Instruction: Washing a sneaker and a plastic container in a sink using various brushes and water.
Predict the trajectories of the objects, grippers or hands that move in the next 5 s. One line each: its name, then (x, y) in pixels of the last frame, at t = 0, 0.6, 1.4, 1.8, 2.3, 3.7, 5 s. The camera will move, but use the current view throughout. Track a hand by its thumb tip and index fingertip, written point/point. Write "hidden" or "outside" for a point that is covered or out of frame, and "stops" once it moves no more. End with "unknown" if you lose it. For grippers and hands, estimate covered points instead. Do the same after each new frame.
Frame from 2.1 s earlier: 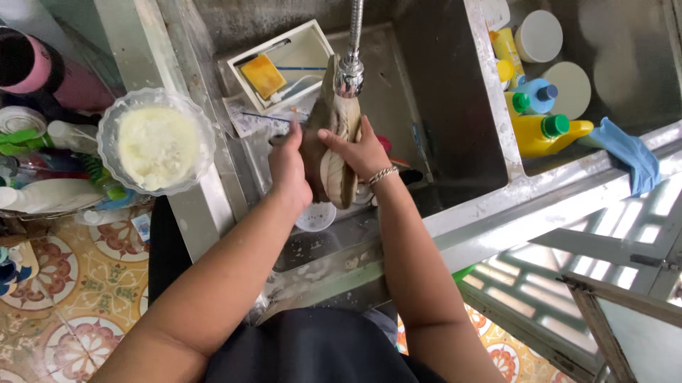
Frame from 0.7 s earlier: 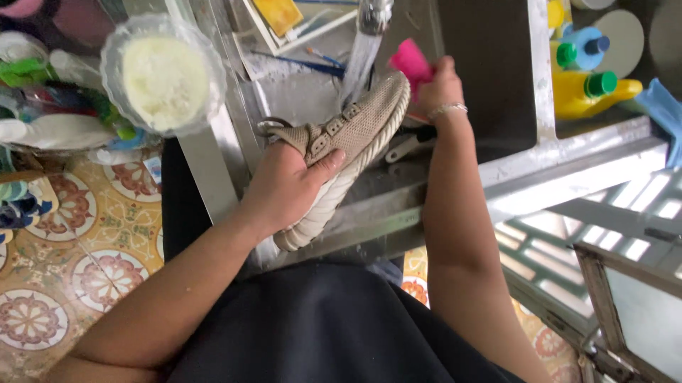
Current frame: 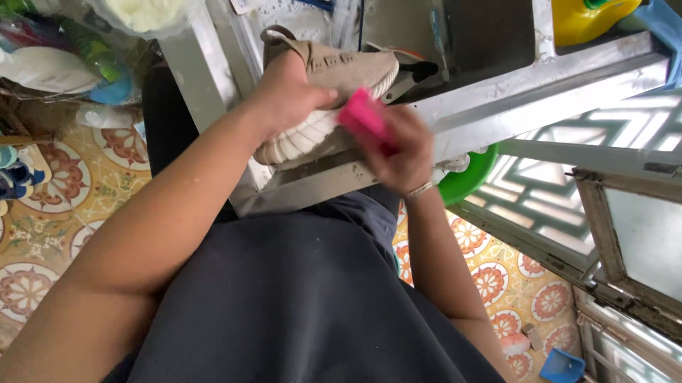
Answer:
beige knit sneaker: (328, 98) (326, 99) (324, 100) (325, 94) (319, 61) outside outside
pink scrub brush: (368, 121) (364, 133) (386, 120) (364, 129) (390, 8) hidden hidden
left hand: (335, 94)/(334, 73) (330, 99)/(337, 75) (329, 98)/(333, 72) (329, 94)/(332, 72) (320, 43)/(322, 25) outside outside
right hand: (360, 136)/(374, 112) (359, 149)/(365, 121) (378, 132)/(379, 113) (357, 147)/(359, 114) (373, 35)/(371, 42) outside outside

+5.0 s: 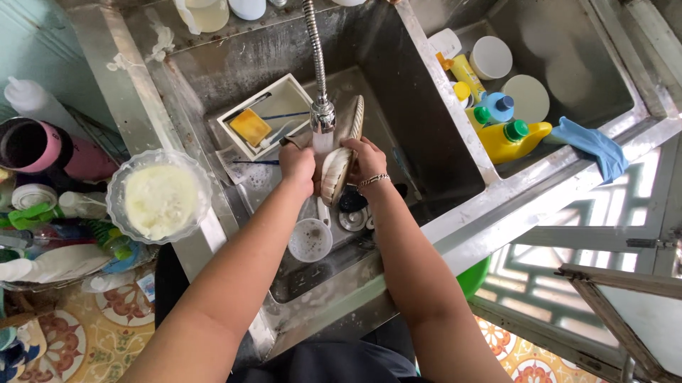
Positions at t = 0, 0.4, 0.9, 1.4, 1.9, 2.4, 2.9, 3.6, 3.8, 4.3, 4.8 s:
beige knit sneaker: (339, 151) (331, 173) (309, 187) (307, 185) (308, 199) (309, 199) (319, 197) (319, 204) (319, 204) (323, 177) (346, 152)
left hand: (313, 148)/(315, 141) (313, 147)/(311, 149) (338, 207)/(321, 218) (332, 223)/(319, 227) (300, 165)/(278, 161) (312, 155)/(290, 147) (311, 152)/(303, 145) (312, 157)/(300, 147) (308, 158)/(300, 149) (317, 163)/(302, 156) (314, 180)/(287, 166)
right hand: (346, 142)/(357, 135) (336, 156)/(328, 164) (314, 158)/(303, 170) (309, 176)/(309, 178) (307, 184)/(308, 181) (305, 187)/(303, 186) (312, 188)/(311, 180) (314, 191)/(313, 188) (313, 191)/(313, 189) (317, 174)/(320, 167) (339, 151)/(347, 148)

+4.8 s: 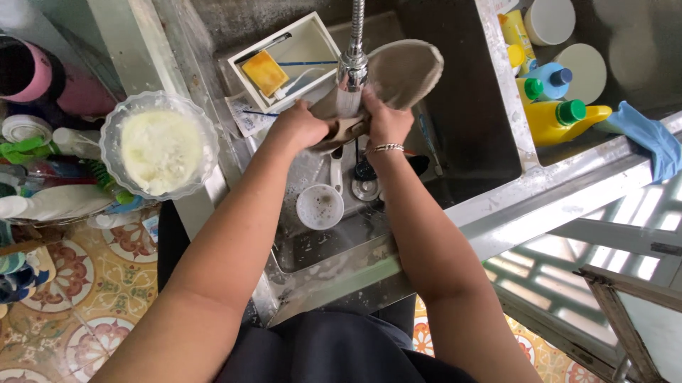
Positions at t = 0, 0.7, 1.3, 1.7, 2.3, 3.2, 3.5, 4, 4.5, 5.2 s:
beige knit sneaker: (375, 94) (390, 92) (433, 74) (442, 75) (430, 121) (388, 129) (388, 137) (376, 159) (377, 148) (389, 134)
left hand: (334, 124)/(305, 104) (320, 111)/(321, 110) (351, 111)/(365, 94) (354, 109)/(374, 110) (350, 116)/(356, 94) (388, 77)/(404, 44) (391, 76)/(408, 44) (399, 79)/(407, 35) (399, 87)/(412, 37) (394, 77)/(406, 29)
right hand: (367, 92)/(376, 89) (364, 109)/(378, 101) (407, 92)/(428, 80) (426, 90)/(450, 79) (435, 110)/(456, 103) (380, 138)/(386, 118) (379, 151)/(389, 120) (374, 173)/(373, 141) (368, 140)/(368, 123) (377, 120)/(385, 113)

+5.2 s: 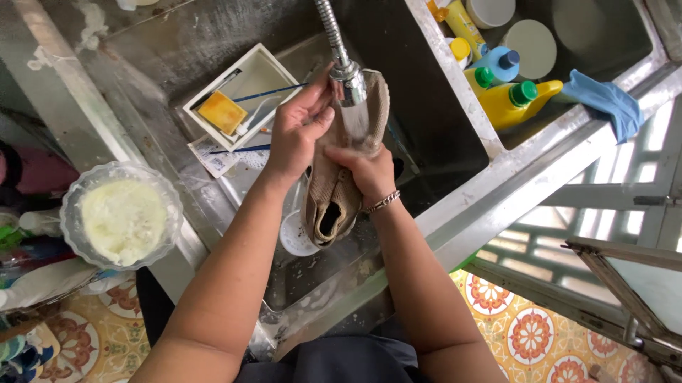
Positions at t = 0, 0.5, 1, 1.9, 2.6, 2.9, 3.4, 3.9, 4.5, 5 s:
beige knit sneaker: (346, 160) (355, 138) (343, 168) (362, 110) (372, 95) (377, 92) (389, 84) (385, 96) (324, 181) (333, 158)
left hand: (333, 110)/(332, 63) (330, 109)/(329, 67) (327, 110)/(327, 68) (331, 113)/(331, 71) (327, 114)/(326, 73) (327, 114)/(326, 72) (320, 105)/(324, 76) (318, 104)/(324, 76) (317, 101)/(323, 72) (314, 100)/(319, 70)
right hand: (330, 150)/(338, 140) (341, 133)/(351, 122) (331, 157)/(335, 148) (359, 117)/(364, 113) (363, 99)/(372, 91) (363, 92)/(374, 83) (370, 81)/(384, 75) (367, 90)/(381, 86) (323, 154)/(314, 158) (323, 144)/(328, 135)

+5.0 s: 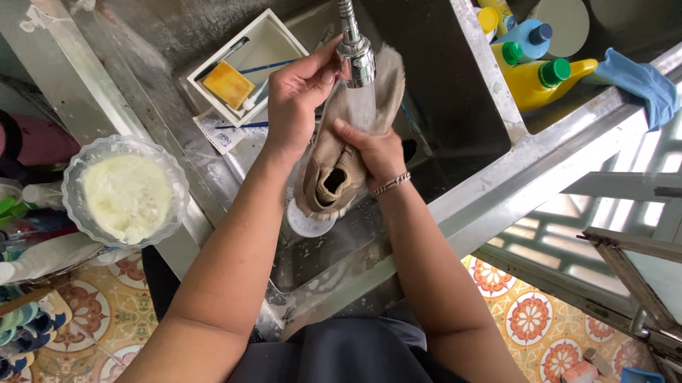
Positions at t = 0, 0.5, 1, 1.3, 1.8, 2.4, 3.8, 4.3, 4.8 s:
beige knit sneaker: (350, 136) (369, 110) (384, 93) (423, 69) (434, 69) (325, 192) (513, 236) hidden hidden
clear scalloped bowl of soapy paste: (126, 191) (126, 191) (126, 191) (126, 191) (126, 191) (126, 191) (126, 191) (126, 191) (173, 189)
left hand: (333, 70)/(341, 36) (338, 70)/(347, 33) (337, 71)/(344, 36) (333, 75)/(343, 39) (350, 118)/(366, 118) (412, 172)/(415, 165) (337, 247)/(343, 234) (84, 242)/(92, 236) (136, 230)/(143, 216)
right hand: (340, 121)/(345, 110) (351, 108)/(361, 99) (368, 101)/(384, 88) (389, 75)/(415, 69) (405, 73)/(449, 67) (327, 216)/(322, 194) (493, 266)/(540, 255) (337, 237)/(337, 216) (219, 175)/(221, 174)

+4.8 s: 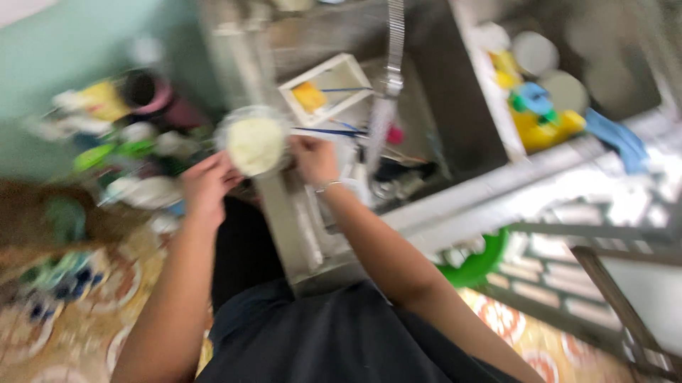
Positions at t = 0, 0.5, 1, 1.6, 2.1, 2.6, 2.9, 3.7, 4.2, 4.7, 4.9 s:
clear scalloped bowl of soapy paste: (255, 143) (395, 152) (496, 162) (498, 165) (516, 159) stops
white rectangular plastic container: (325, 90) (325, 90) (325, 90) (325, 90) (325, 90) (325, 90) (325, 90) (325, 90) (315, 105) (337, 130) (337, 125)
left hand: (226, 158)/(231, 152) (275, 160)/(252, 128) (273, 135)/(203, 97) (269, 112)/(213, 58) (274, 109)/(211, 60) (276, 100)/(207, 53) (273, 101)/(207, 50) (267, 104)/(209, 50) stops
right hand: (292, 139)/(290, 142) (432, 160)/(424, 161) (522, 173)/(517, 177) (528, 169)/(530, 169) (480, 118)/(493, 103) outside outside (350, 160)/(355, 153) (322, 130)/(321, 133) (346, 157)/(351, 153) (353, 152)/(366, 136)

